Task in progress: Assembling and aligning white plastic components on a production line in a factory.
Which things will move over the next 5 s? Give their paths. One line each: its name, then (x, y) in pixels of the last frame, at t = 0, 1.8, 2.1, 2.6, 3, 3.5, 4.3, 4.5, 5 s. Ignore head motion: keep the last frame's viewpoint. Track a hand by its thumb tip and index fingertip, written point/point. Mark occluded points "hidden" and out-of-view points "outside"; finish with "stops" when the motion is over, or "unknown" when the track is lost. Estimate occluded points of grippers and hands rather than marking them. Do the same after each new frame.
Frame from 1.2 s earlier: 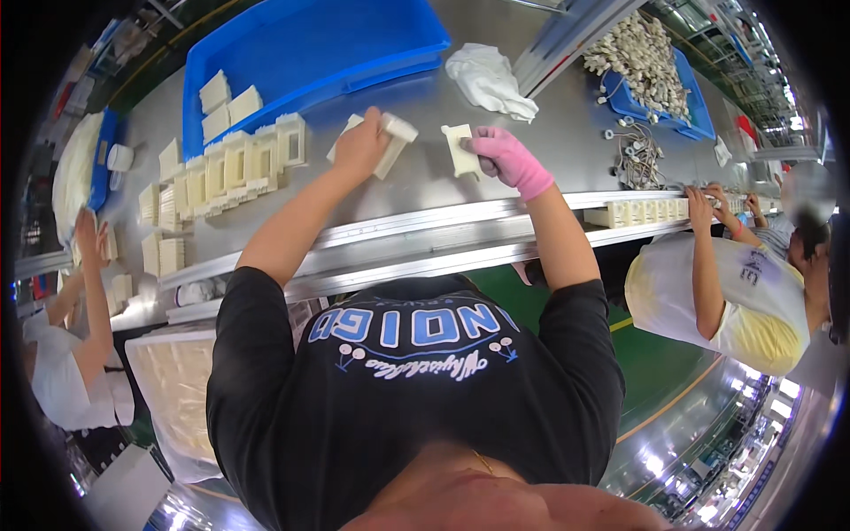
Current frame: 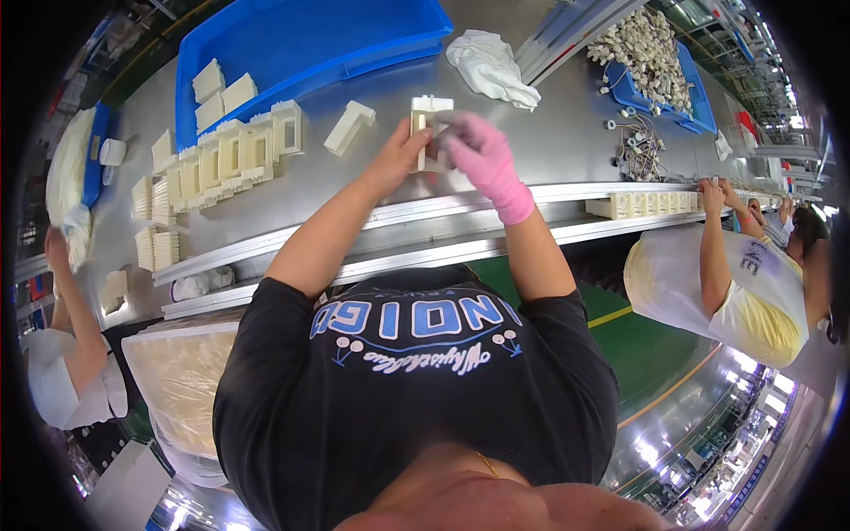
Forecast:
cream plastic housing frame: (429, 130) (583, 210) (583, 210) hidden hidden hidden hidden hidden hidden
cream plastic housing frame: (349, 127) (414, 123) (414, 130) (457, 214) (574, 212) (583, 210) stops
stack of cream inserts: (449, 153) (417, 133) (417, 137) hidden hidden hidden hidden hidden hidden
stack of cream inserts: (166, 250) (166, 250) (166, 250) (166, 250) (166, 250) (166, 250) (167, 248) (149, 245) (334, 149)
stack of cream inserts: hidden hidden hidden hidden hidden hidden (159, 259) (146, 256) (283, 169)
left hand: (429, 128)/(433, 123) (399, 120)/(412, 111) (409, 125)/(416, 117) (457, 189)/(458, 185) (324, 153)/(321, 142) (151, 264)/(150, 227) (170, 261)/(166, 231) (151, 257)/(137, 230) (337, 151)/(334, 137)
right hand: (449, 144)/(448, 108) (424, 141)/(435, 114) (423, 155)/(421, 122) (487, 181)/(476, 143) (580, 189)/(586, 170) (452, 159)/(446, 144) (450, 162)/(450, 151) (446, 162)/(447, 151) (371, 142)/(390, 106)

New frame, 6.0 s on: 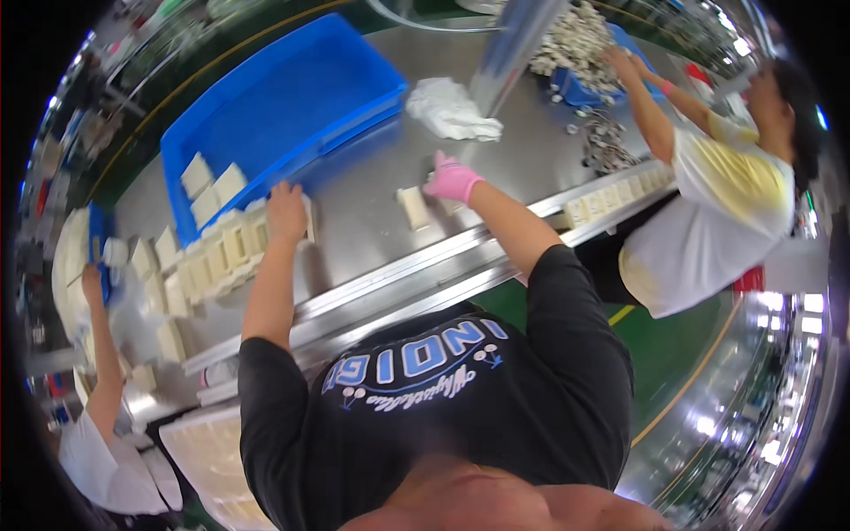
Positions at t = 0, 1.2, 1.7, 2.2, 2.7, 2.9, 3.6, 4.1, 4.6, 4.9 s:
cream plastic housing frame: (300, 219) (379, 188) (382, 180) (382, 192) (448, 253) (546, 236) (550, 225) stops
cream plastic housing frame: hidden (262, 237) (262, 237) (262, 237) (262, 237) (262, 237) (314, 201) (395, 190) (376, 182) (382, 186)
stack of cream inserts: (449, 199) (390, 193) (393, 189) (442, 189) (442, 189) (442, 189) (446, 190) (407, 202) (387, 193) (392, 196)
left hand: (297, 203)/(297, 190) (370, 188)/(380, 180) (369, 182)/(381, 171) (377, 187)/(383, 176) (376, 224)/(384, 210) (275, 224)/(288, 211) (304, 190)/(304, 186) (387, 184)/(391, 182) (363, 183)/(376, 171) (372, 183)/(382, 175)
right hand: (432, 182)/(443, 164) (395, 197)/(398, 172) (397, 198)/(401, 166) (393, 208)/(386, 177) (463, 232)/(449, 197) (523, 219)/(532, 205) (443, 190)/(448, 172) (407, 204)/(408, 200) (393, 203)/(396, 169) (392, 204)/(386, 173)

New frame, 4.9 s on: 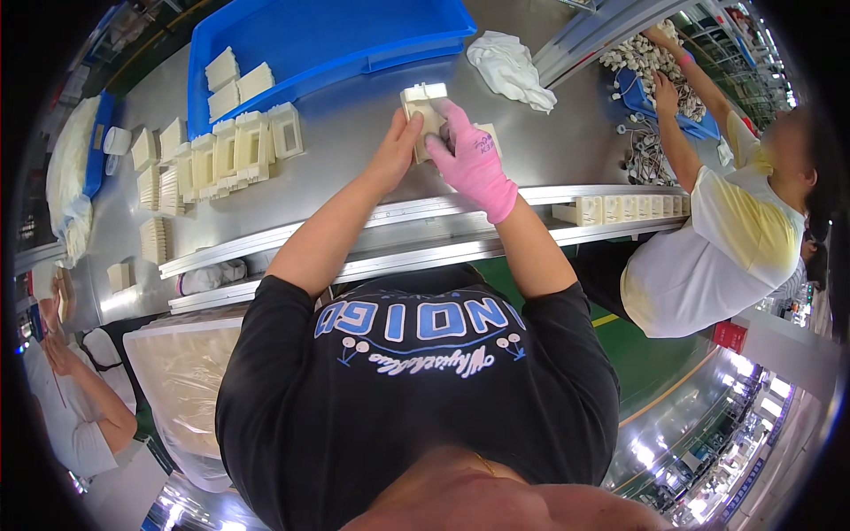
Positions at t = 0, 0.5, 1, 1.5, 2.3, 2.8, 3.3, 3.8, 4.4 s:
cream plastic housing frame: (426, 118) (460, 160) (563, 221) (582, 212) hidden hidden hidden hidden hidden
cream plastic housing frame: (284, 131) (284, 131) (291, 145) (372, 130) (427, 121) (431, 118) (434, 141) (572, 213) (625, 209)
cream plastic housing frame: hidden hidden hidden (260, 145) (260, 145) (260, 145) (260, 145) (260, 145) (289, 116)
stack of cream inserts: (433, 131) (462, 139) (486, 145) (484, 147) (433, 130) (435, 130) (487, 145) (487, 145) (477, 144)
left hand: (415, 112)/(427, 108) (466, 163)/(467, 164) (289, 118)/(290, 108) (360, 114)/(363, 100) (413, 117)/(425, 114) (413, 111)/(429, 105) (442, 141)/(444, 138) (281, 106)/(287, 85) (269, 104)/(270, 92)
right hand: (433, 139)/(436, 106) (476, 159)/(472, 107) (554, 203)/(572, 175) (478, 132)/(489, 125) (434, 139)/(446, 109) (437, 140)/(450, 109) (470, 134)/(475, 96) (544, 194)/(562, 183) (468, 149)/(476, 133)

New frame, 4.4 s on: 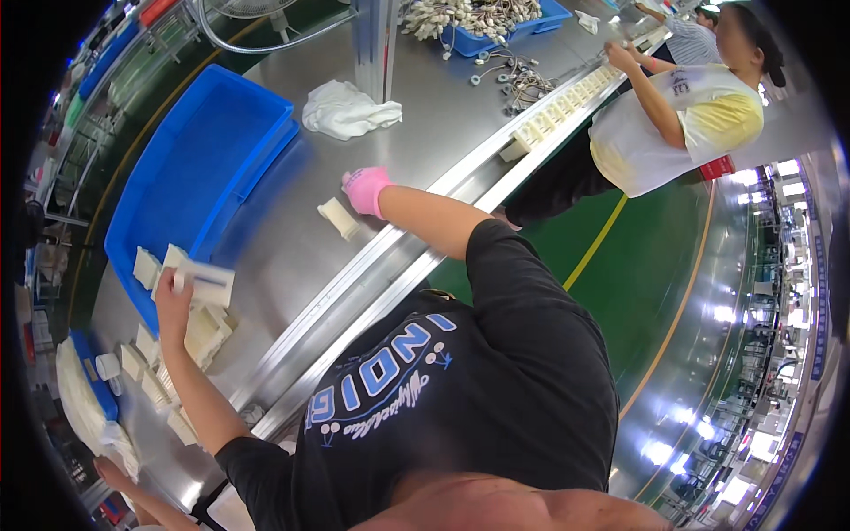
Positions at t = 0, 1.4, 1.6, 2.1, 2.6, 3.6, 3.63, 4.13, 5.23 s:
cream plastic housing frame: (205, 283) (280, 219) (284, 220) (325, 227) (423, 216) hidden hidden hidden hidden
stack of cream inserts: (359, 194) (299, 219) (305, 218) (332, 206) (357, 196) stops
large blue plastic bin: (195, 179) (195, 179) (195, 179) (195, 179) (195, 179) (189, 190) (188, 190) (188, 183) (190, 201)
left hand: (188, 280)/(183, 271) (277, 217)/(287, 202) (283, 215)/(293, 202) (332, 219)/(327, 209) (203, 271)/(178, 275) (185, 284)/(165, 279) (191, 279)/(173, 271) (192, 258)/(193, 256) (215, 269)/(213, 260)
right hand: (360, 201)/(358, 183) (305, 223)/(295, 196) (308, 226)/(296, 198) (335, 198)/(321, 165) (417, 214)/(412, 195) (297, 162)/(276, 137) (288, 158)/(264, 135) (284, 158)/(267, 138) (371, 193)/(366, 165)

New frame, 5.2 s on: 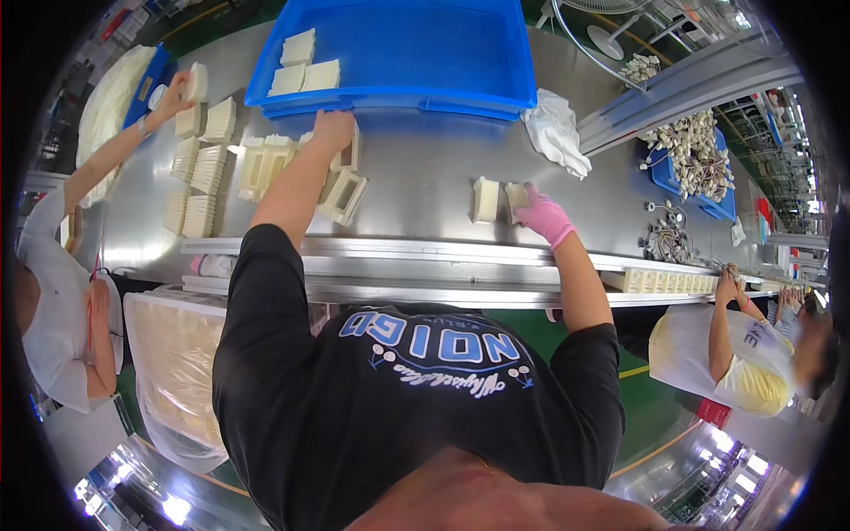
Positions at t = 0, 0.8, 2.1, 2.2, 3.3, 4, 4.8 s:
cream plastic housing frame: (345, 146) (458, 171) (512, 260) (523, 268) (599, 276) stops
cream plastic housing frame: (343, 195) (343, 195) (343, 195) (343, 195) (460, 177) (466, 178) (541, 276)
stack of cream inserts: (518, 202) (480, 197) (517, 207) (517, 207) (471, 199) (468, 186) (530, 210)
left hand: (344, 127)/(349, 118) (458, 163)/(460, 161) (455, 213)/(454, 210) (435, 205)/(433, 204) (450, 164)/(449, 162) (458, 166)/(466, 162) (310, 132)/(324, 108)
right hand: (518, 206)/(531, 182) (487, 189)/(484, 193) (526, 251)/(524, 219) (537, 257)/(538, 230) (480, 193)/(481, 198) (468, 192)/(481, 167) (547, 258)/(561, 248)

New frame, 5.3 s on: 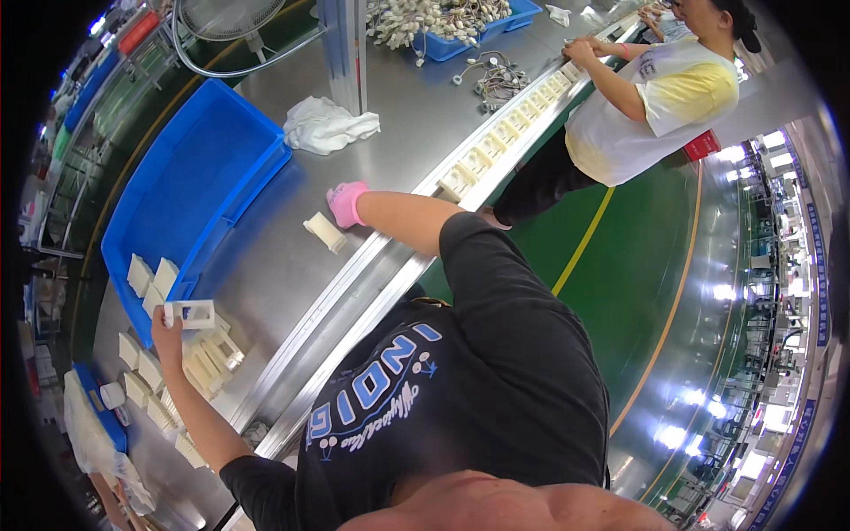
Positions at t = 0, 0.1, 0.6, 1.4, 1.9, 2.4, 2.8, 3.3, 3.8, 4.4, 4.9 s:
cream plastic housing frame: (190, 315) (190, 312) (264, 252) (273, 244) (325, 272) (418, 216) stops
cream plastic housing frame: hidden hidden (222, 350) (222, 350) (222, 350) (227, 355) (248, 286) (280, 244) (257, 251) (253, 250) (280, 257)
stack of cream inserts: (341, 208) (340, 210) (310, 232) (269, 258) hidden hidden hidden hidden hidden hidden hidden
stack of cream inserts: (324, 232) (324, 232) (324, 232) (324, 232) (324, 232) (324, 232) (325, 237) (291, 251) (276, 248) (275, 245) (322, 244)
left hand: (178, 317)/(170, 309) (175, 308)/(167, 295) (260, 245)/(265, 240) (268, 242)/(273, 228) (319, 265)/(329, 260) (230, 340)/(232, 338) (240, 290)/(235, 280) (280, 237)/(285, 235) (260, 247)/(268, 232) (258, 246)/(264, 230) (290, 248)/(295, 237)
right hand: (343, 217)/(341, 200) (341, 220)/(339, 201) (314, 213)/(321, 213) (286, 250)/(272, 228) (322, 261)/(292, 226) (362, 207)/(366, 187) (327, 236)/(327, 216) (294, 236)/(298, 237) (282, 246)/(274, 220) (278, 245)/(265, 222) (297, 227)/(276, 199)

